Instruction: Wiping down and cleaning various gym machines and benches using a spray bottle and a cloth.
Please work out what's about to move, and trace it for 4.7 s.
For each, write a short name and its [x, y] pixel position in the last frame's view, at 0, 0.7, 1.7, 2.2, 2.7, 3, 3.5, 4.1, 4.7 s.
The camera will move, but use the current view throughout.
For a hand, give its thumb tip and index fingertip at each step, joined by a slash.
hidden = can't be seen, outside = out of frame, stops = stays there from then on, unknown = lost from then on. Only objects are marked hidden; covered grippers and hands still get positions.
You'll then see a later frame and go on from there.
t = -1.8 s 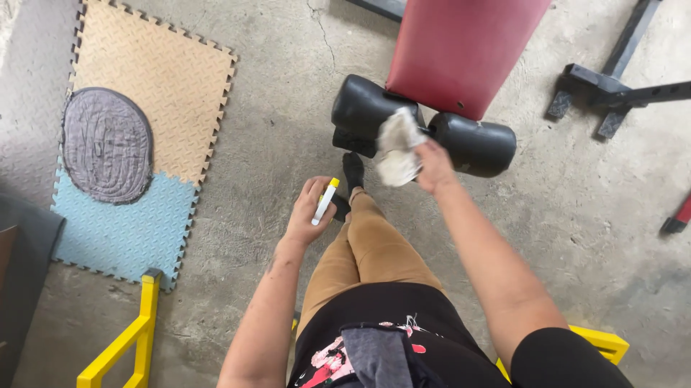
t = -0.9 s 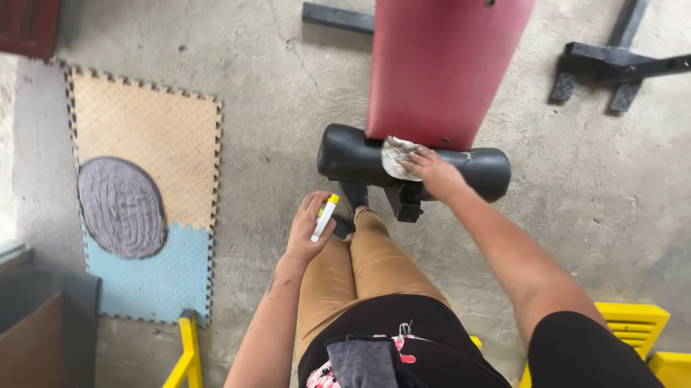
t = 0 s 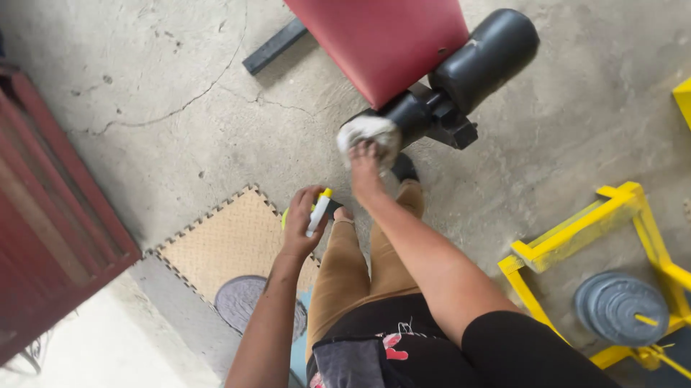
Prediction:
yellow-green spray bottle with white trigger head: [315, 213] [350, 184] [373, 165] [340, 158] [257, 165] [206, 166] outside outside outside
dirty white cleaning cloth: [367, 138] [455, 86] [404, 145] [399, 146] [343, 139] [270, 171] outside outside outside
left hand: [324, 216]/[322, 189] [356, 192]/[362, 165] [378, 171]/[385, 146] [346, 161]/[354, 138] [261, 174]/[276, 145] [213, 174]/[229, 146] outside [25, 71]/[14, 12] [27, 53]/outside
right hand: [376, 183]/[360, 163] [447, 120]/[457, 90] [408, 147]/[406, 143] [415, 146]/[409, 138] [329, 161]/[329, 140] [281, 167]/[276, 158] [62, 16]/outside outside outside

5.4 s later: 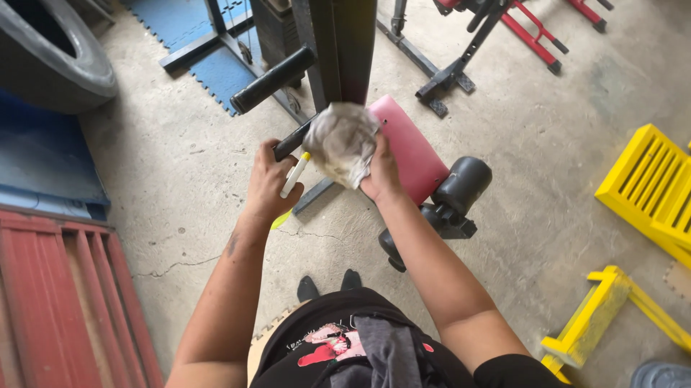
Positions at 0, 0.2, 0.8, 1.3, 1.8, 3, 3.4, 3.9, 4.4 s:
yellow-green spray bottle with white trigger head: [292, 183] [293, 184] [287, 181] [278, 184] [289, 170] [293, 170] [274, 172] [248, 175] [266, 178]
dirty white cleaning cloth: [341, 142] [367, 72] [224, 88] [235, 55] [317, 108] [334, 67] outside [311, 8] [337, 81]
left hand: [296, 186]/[294, 166] [296, 185]/[296, 166] [292, 184]/[289, 165] [292, 181]/[297, 153] [297, 171]/[305, 146] [294, 175]/[293, 154] [277, 177]/[290, 155] [264, 186]/[282, 180] [288, 186]/[311, 167]
right hand: [377, 122]/[348, 119] [398, 93]/[370, 77] [213, 64]/[244, 79] [233, 41]/[242, 48] [358, 105]/[340, 80] [333, 72]/[341, 53] [279, 29]/outside [303, 26]/outside [330, 97]/[343, 74]

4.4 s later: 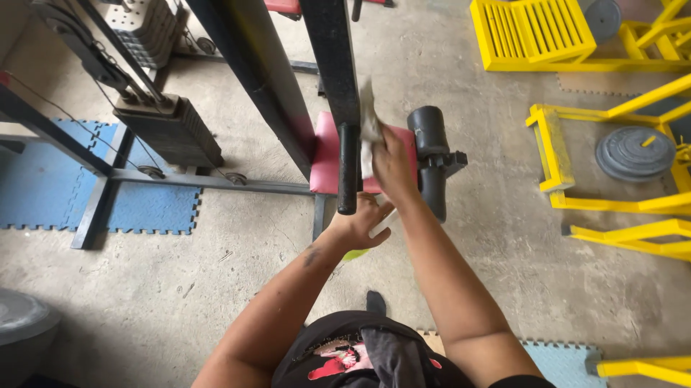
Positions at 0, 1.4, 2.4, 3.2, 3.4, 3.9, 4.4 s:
yellow-green spray bottle with white trigger head: [362, 242] [377, 227] [377, 230] [370, 234] [358, 252] [289, 280] [246, 281]
dirty white cleaning cloth: [368, 127] [353, 32] [369, 65] [380, 192] [371, 215] [322, 242] [266, 235]
left hand: [385, 233]/[388, 204] [388, 228]/[393, 203] [388, 231]/[394, 207] [386, 237]/[400, 211] [373, 251]/[384, 231] [299, 284]/[296, 259] [256, 274]/[249, 263]
right hand: [377, 142]/[365, 119] [367, 63]/[345, 30] [383, 102]/[366, 60] [387, 212]/[379, 198] [385, 229]/[376, 216] [334, 245]/[325, 236] [282, 229]/[271, 222]

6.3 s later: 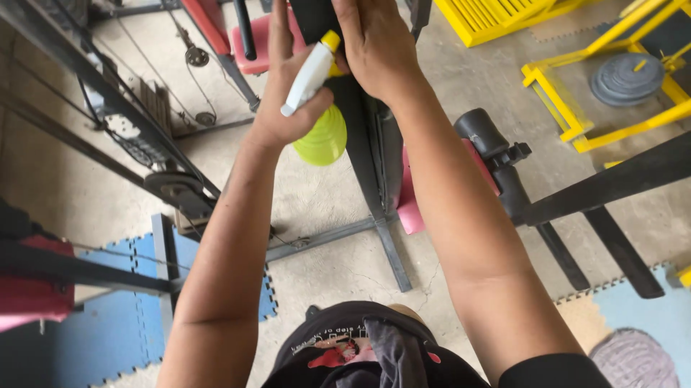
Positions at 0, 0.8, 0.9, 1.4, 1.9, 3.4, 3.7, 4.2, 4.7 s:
yellow-green spray bottle with white trigger head: [315, 110] [316, 113] [317, 107] [332, 111] [333, 112] [317, 110] stops
dirty white cleaning cloth: hidden [364, 32] [378, 52] [404, 161] [359, 9] [389, 180] [414, 166] [393, 53] [410, 148]
left hand: [324, 94]/[338, 63] [325, 102]/[341, 64] [326, 101]/[337, 69] [332, 101]/[344, 72] stops
right hand: outside [353, 75]/[355, 42] [361, 104]/[360, 67] [410, 159]/[400, 172] [388, 21]/outside [386, 199]/[380, 189] [416, 162]/[408, 155] [393, 52]/[378, 40] [413, 141]/[407, 134]

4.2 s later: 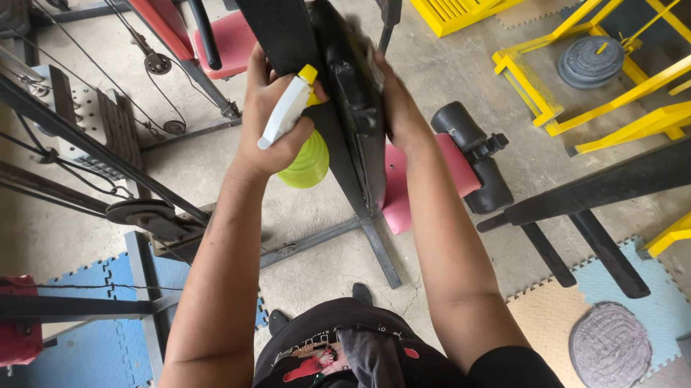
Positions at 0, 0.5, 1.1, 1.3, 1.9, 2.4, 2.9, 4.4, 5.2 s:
yellow-green spray bottle with white trigger head: [297, 134] [298, 132] [297, 133] [297, 131] [306, 136] [344, 191] [370, 212] [388, 220] [299, 244]
dirty white cleaning cloth: [373, 63] [395, 155] outside outside [389, 188] [383, 103] [383, 176] [374, 214] [343, 207]
left hand: [302, 125]/[317, 94] [304, 125]/[321, 95] [299, 127]/[315, 96] [300, 125]/[317, 94] [311, 132]/[326, 104] [347, 188]/[353, 167] [378, 218]/[379, 191] [393, 225]/[392, 196] [310, 244]/[311, 217]
right hand: [372, 63]/[354, 49] [398, 148]/[391, 140] outside outside/[306, 7] [385, 159]/[375, 160] [395, 117]/[385, 102] [388, 177]/[377, 175] [374, 187]/[364, 193] [371, 207]/[353, 199]

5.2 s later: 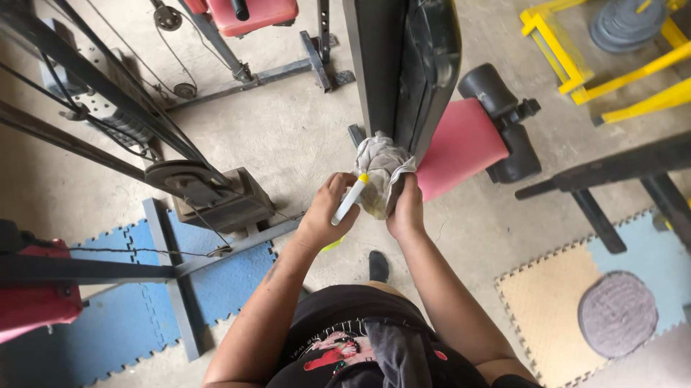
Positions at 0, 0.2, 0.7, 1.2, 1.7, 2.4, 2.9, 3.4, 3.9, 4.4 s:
yellow-green spray bottle with white trigger head: [344, 208] [338, 199] [346, 189] [320, 204] [304, 217] [334, 195] [403, 159] [412, 159] stops
dirty white cleaning cloth: [381, 172] [367, 212] [381, 175] [374, 122] [366, 6] [384, 190] [438, 40] [450, 58] outside outside
left hand: [356, 208]/[358, 180] [347, 197]/[343, 172] [353, 188]/[344, 163] [332, 200]/[326, 175] [318, 211]/[318, 185] [345, 195]/[342, 164] [410, 154]/[413, 117] [417, 154]/[420, 124] stops
right hand: [411, 172]/[391, 164] [395, 198]/[377, 189] [392, 172]/[384, 167] [395, 118]/[391, 111] [346, 33]/[357, 6] [396, 176]/[393, 179] [465, 64]/[459, 40] [459, 80]/[451, 46] outside outside

